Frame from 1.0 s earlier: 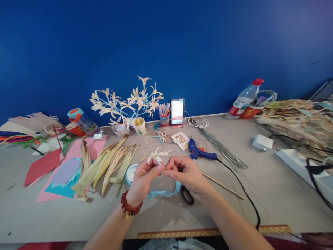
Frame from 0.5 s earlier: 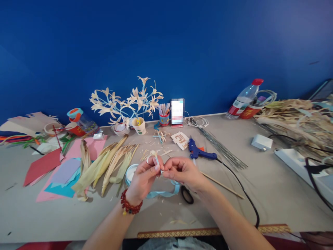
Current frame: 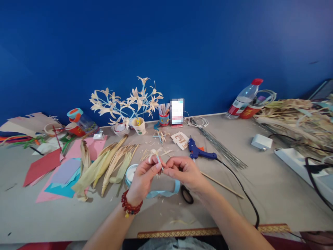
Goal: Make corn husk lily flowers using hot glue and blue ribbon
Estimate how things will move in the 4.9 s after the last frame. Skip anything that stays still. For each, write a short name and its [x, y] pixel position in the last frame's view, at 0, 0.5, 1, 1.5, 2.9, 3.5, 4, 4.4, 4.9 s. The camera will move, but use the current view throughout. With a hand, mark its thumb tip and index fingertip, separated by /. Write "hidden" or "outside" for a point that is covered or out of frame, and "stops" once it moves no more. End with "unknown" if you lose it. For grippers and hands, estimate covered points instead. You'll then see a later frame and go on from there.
white corn husk lily flower: [156, 157] [156, 156] [155, 155] [155, 155] [158, 156] [144, 172] [140, 187] [143, 182] [144, 179]
light blue ribbon: [165, 193] [165, 191] [165, 190] [164, 190] [165, 191] [166, 185] [168, 197] [158, 204] [163, 188]
left hand: [161, 165]/[161, 166] [161, 164]/[159, 168] [161, 163]/[158, 166] [161, 163]/[158, 166] [163, 168]/[162, 171] [157, 173]/[159, 176] [155, 181]/[160, 182] [155, 176]/[161, 178] [156, 176]/[160, 176]
right hand: [164, 171]/[167, 174] [162, 170]/[167, 173] [163, 170]/[167, 169] [164, 168]/[167, 168] [164, 173]/[168, 174] [169, 179]/[166, 178] [185, 210]/[173, 196] [204, 179]/[198, 169] [206, 156]/[198, 148]

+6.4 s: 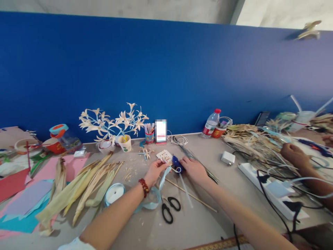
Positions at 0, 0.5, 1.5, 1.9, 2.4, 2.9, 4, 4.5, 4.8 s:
white corn husk lily flower: [162, 161] [162, 163] [131, 180] [130, 180] stops
light blue ribbon: [158, 193] [158, 195] [145, 201] stops
blue hot glue gun: [177, 164] [195, 154] [172, 196] [172, 196] [172, 197] [172, 197] [173, 196] [175, 198] [182, 195]
left hand: [171, 163]/[169, 163] [167, 165]/[165, 165] [140, 180]/[142, 181] [139, 179]/[142, 182] stops
right hand: [184, 167]/[181, 165] [190, 160]/[187, 159] [170, 201]/[168, 198] [169, 201]/[169, 202] [169, 202]/[170, 204] [168, 201]/[169, 204] [168, 200]/[171, 203] [170, 202]/[172, 201] [175, 195]/[174, 189]

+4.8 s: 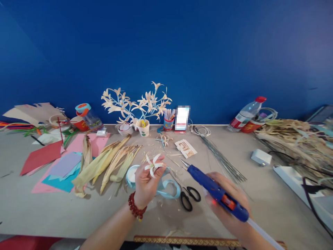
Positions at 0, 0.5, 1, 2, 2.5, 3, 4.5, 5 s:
white corn husk lily flower: [153, 165] [152, 159] [153, 158] [158, 169] [160, 171] [160, 178] [159, 170] [159, 166]
light blue ribbon: [169, 190] [169, 191] [167, 190] [182, 193] [191, 184] [190, 188] [186, 193] [186, 193]
blue hot glue gun: [216, 192] [200, 161] [195, 160] [199, 162] stops
left hand: [163, 167]/[166, 170] [162, 163]/[163, 165] [163, 163]/[164, 165] [169, 173]/[171, 176] [171, 175]/[174, 180] [173, 180]/[174, 184] [172, 175]/[170, 179] [170, 172]/[171, 174]
right hand: [207, 191]/[206, 185] [205, 165]/[204, 162] [197, 170]/[195, 167] [181, 182]/[179, 184] [179, 170]/[186, 173] [176, 175]/[180, 176] [169, 176]/[168, 177] [169, 176]/[167, 178]

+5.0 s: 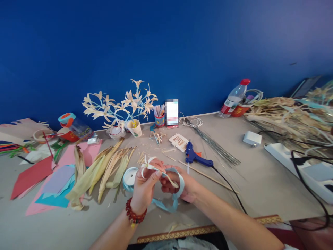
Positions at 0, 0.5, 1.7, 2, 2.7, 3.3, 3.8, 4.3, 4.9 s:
white corn husk lily flower: [149, 166] [148, 163] [146, 164] [146, 163] [149, 160] [150, 159] stops
light blue ribbon: [179, 189] [177, 188] [162, 196] [161, 194] [165, 192] stops
left hand: [161, 170]/[162, 173] [160, 168]/[160, 171] [158, 168]/[157, 168] [157, 167]/[158, 166] [160, 165]/[159, 164] stops
right hand: [161, 175]/[160, 176] [160, 174]/[161, 175] [166, 163]/[165, 171] [166, 165]/[166, 171] [168, 162]/[170, 169] stops

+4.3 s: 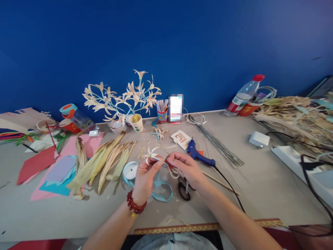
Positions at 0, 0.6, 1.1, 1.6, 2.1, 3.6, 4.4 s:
white corn husk lily flower: [152, 155] [153, 156] [152, 155] [145, 153] [146, 153] [152, 161] [156, 161]
light blue ribbon: [163, 192] [163, 192] [163, 191] [159, 192] [155, 196] [151, 206] [151, 205]
black-handled scissors: [183, 187] [183, 187] [183, 187] [183, 187] [181, 187] [189, 204] [192, 199]
left hand: [162, 161]/[159, 163] [163, 162]/[161, 162] [162, 162]/[160, 162] [156, 160]/[152, 160] [155, 161]/[153, 161] [160, 173]/[156, 172] [164, 173]/[159, 172]
right hand: [168, 158]/[170, 166] [168, 159]/[170, 165] [167, 159]/[170, 165] [176, 172]/[177, 175] [189, 186]/[193, 185] [198, 217]/[204, 202] [197, 210]/[205, 199]

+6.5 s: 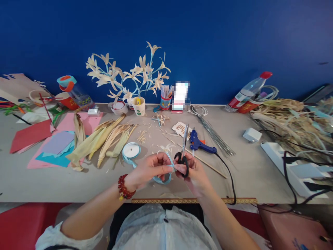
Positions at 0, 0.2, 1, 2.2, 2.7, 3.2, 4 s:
white corn husk lily flower: [166, 150] [166, 153] [163, 157] [168, 162] stops
black-handled scissors: [183, 155] [182, 158] [191, 178] [184, 197] [184, 196] [183, 196] [181, 199]
left hand: [175, 167]/[169, 167] [175, 171]/[169, 171] [172, 172]/[169, 175] [176, 177]/[173, 180] [175, 178]/[173, 181] stops
right hand: [175, 166]/[179, 161] [176, 168]/[177, 165] [187, 183]/[192, 184] [186, 203]/[188, 207] [186, 201]/[189, 208] [184, 203]/[188, 207] [180, 206]/[187, 209]

